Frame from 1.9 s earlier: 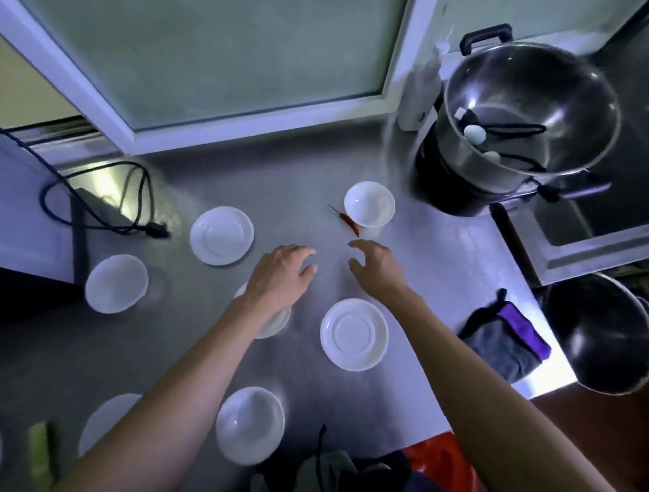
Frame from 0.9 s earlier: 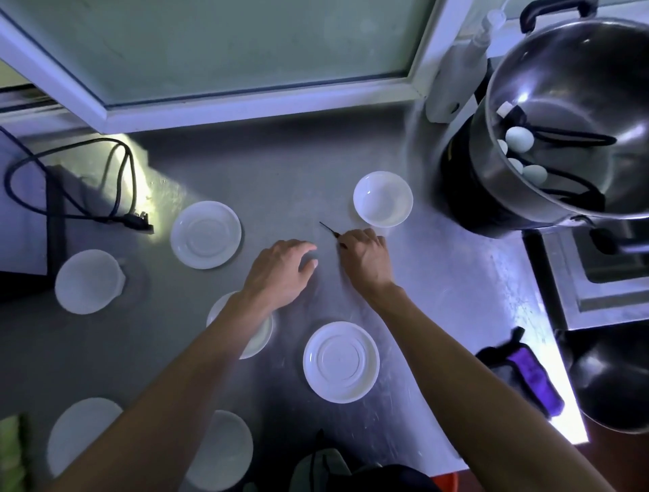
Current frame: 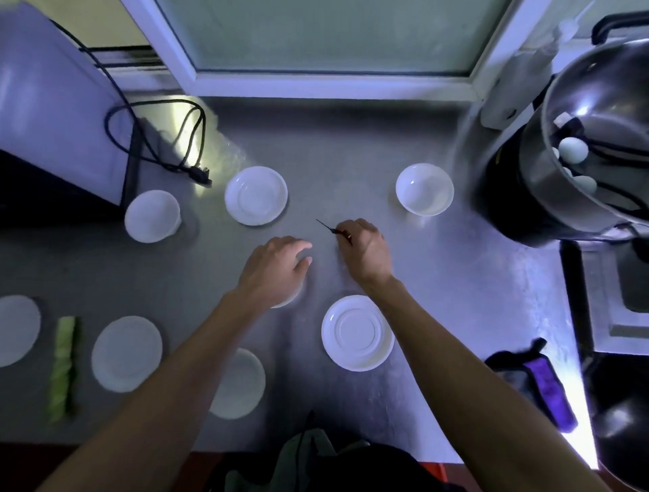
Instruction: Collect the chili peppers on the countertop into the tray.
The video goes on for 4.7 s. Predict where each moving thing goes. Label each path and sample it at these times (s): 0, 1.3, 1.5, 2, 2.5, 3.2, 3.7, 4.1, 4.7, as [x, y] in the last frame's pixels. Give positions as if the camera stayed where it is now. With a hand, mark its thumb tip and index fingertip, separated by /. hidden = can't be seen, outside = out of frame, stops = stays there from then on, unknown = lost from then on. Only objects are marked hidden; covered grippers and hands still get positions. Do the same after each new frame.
red chili pepper: [343, 233] outside outside outside outside outside outside outside outside
left hand: [305, 257]/[308, 245] outside outside outside outside outside outside outside outside
right hand: [345, 235]/[342, 232] outside outside outside outside outside outside outside outside

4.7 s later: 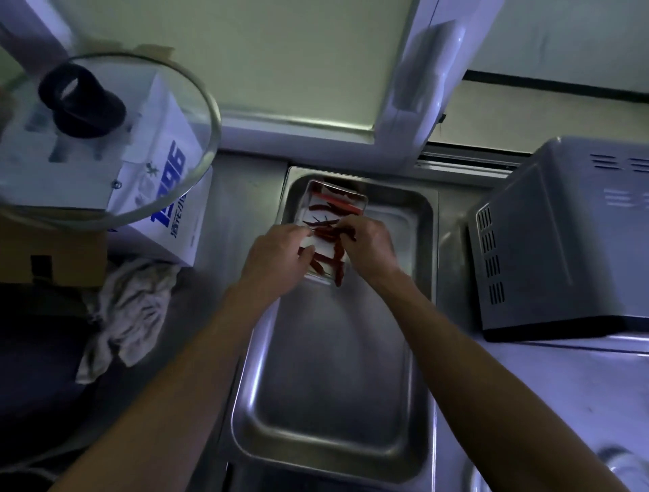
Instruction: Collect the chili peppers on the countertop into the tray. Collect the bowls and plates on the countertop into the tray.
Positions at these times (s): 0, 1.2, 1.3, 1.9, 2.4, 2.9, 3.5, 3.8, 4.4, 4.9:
red chili pepper: [338, 229] [329, 246] [329, 246] hidden hidden hidden hidden hidden hidden hidden
left hand: [312, 247]/[309, 232] [373, 308]/[372, 286] [394, 332]/[394, 308] outside outside outside outside outside outside outside
right hand: [348, 236]/[336, 232] [407, 325]/[404, 310] [429, 351]/[426, 334] outside outside outside outside outside outside outside

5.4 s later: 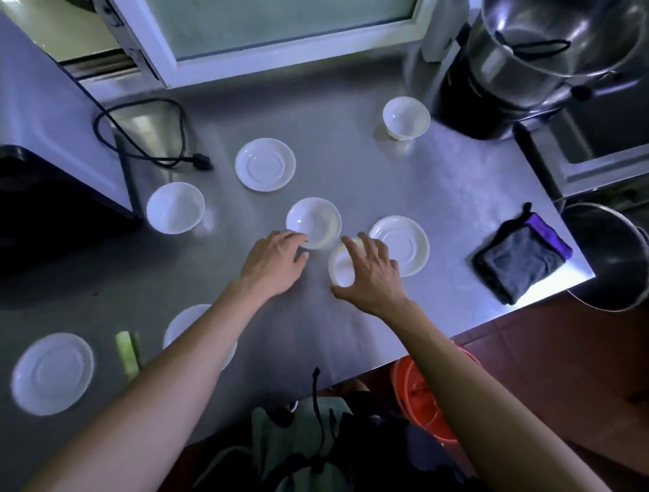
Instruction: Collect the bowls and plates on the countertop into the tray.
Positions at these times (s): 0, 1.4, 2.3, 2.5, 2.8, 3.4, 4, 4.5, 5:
small white bowl: [352, 264] [347, 207] [93, 417] outside outside outside outside outside outside
small white bowl: [313, 222] [289, 231] outside outside outside outside outside outside outside
left hand: [304, 252]/[304, 236] [316, 245]/[292, 203] [79, 488]/[4, 458] outside outside outside outside outside outside
right hand: [333, 289]/[347, 238] [337, 233]/[333, 184] [113, 445]/[66, 391] outside outside outside outside outside outside

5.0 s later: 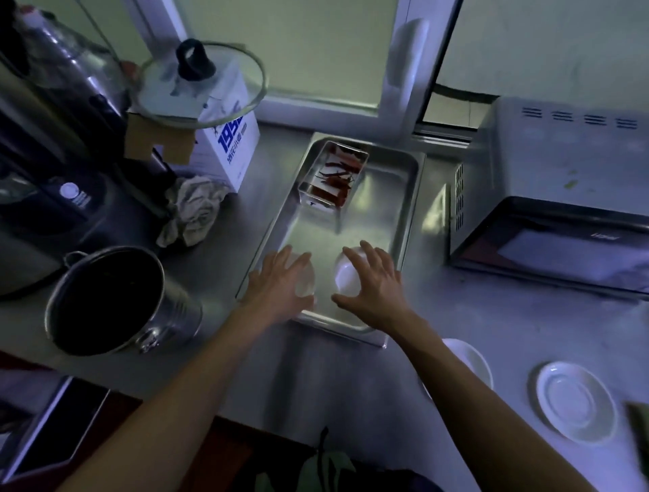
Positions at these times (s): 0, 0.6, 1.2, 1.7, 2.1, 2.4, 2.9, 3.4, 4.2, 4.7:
small white bowl: [355, 273] [355, 252] [356, 243] [324, 227] [308, 229] [309, 232] [305, 229] [311, 229] stops
small white bowl: [291, 277] [306, 232] [315, 222] [303, 220] hidden hidden hidden hidden hidden hidden
left hand: [316, 298]/[307, 250] [325, 254]/[321, 216] [333, 244]/[329, 210] [289, 225]/[291, 211] [273, 231]/[275, 220] [272, 232]/[274, 221] [270, 233]/[272, 221] [284, 241]/[289, 225] [413, 337]/[428, 316] outside/[622, 481]
right hand: [333, 298]/[347, 247] [334, 268]/[352, 227] [335, 258]/[355, 221] [305, 243]/[322, 205] [294, 246]/[306, 211] [293, 248]/[305, 214] [286, 244]/[302, 213] [309, 258]/[320, 240] [449, 382]/[460, 369] outside

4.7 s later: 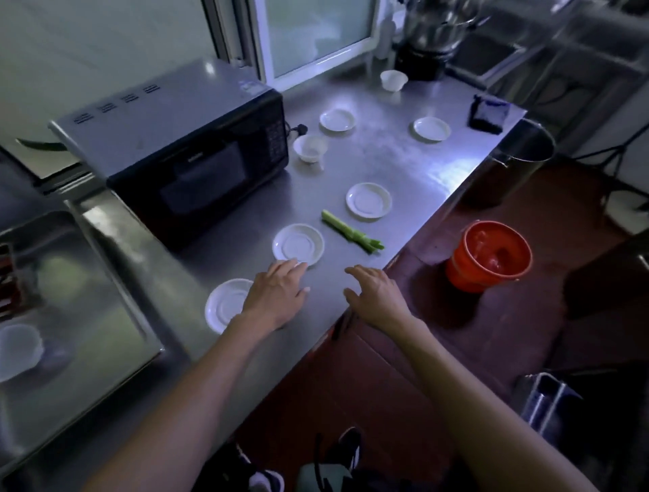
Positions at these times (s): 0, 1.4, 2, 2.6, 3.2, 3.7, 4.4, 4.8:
small white bowl: [310, 148] [310, 148] [310, 148] [312, 147] [333, 139] [354, 129] [386, 97] [382, 89]
left hand: [307, 284]/[303, 258] [357, 167]/[350, 154] [330, 145]/[318, 132] [332, 149]/[309, 132] [356, 144]/[331, 125] [375, 137]/[354, 114] [404, 102]/[387, 84] [399, 93]/[382, 78]
right hand: [345, 289]/[347, 266] [382, 163]/[379, 151] [355, 149]/[346, 145] [351, 143]/[342, 140] [365, 128]/[357, 122] [384, 120]/[377, 113] [405, 92]/[400, 83] [394, 84]/[391, 69]

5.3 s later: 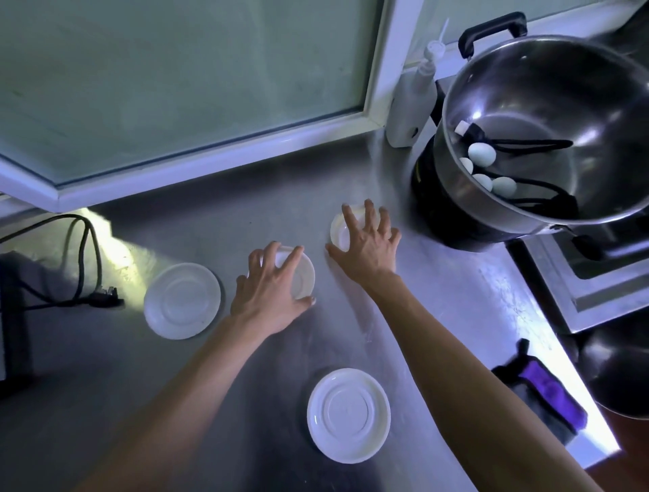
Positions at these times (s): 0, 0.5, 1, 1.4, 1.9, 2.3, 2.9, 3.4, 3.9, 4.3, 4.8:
small white bowl: [286, 275] [239, 320] [80, 477] outside outside outside outside outside outside outside outside
small white bowl: [354, 230] [322, 284] [184, 407] outside outside outside outside outside outside outside outside
left hand: [314, 299]/[298, 246] [269, 344]/[250, 289] outside/[76, 440] outside outside outside outside outside outside outside outside
right hand: [327, 246]/[347, 207] [296, 309]/[308, 258] [155, 455]/[147, 385] outside outside outside outside outside outside outside outside

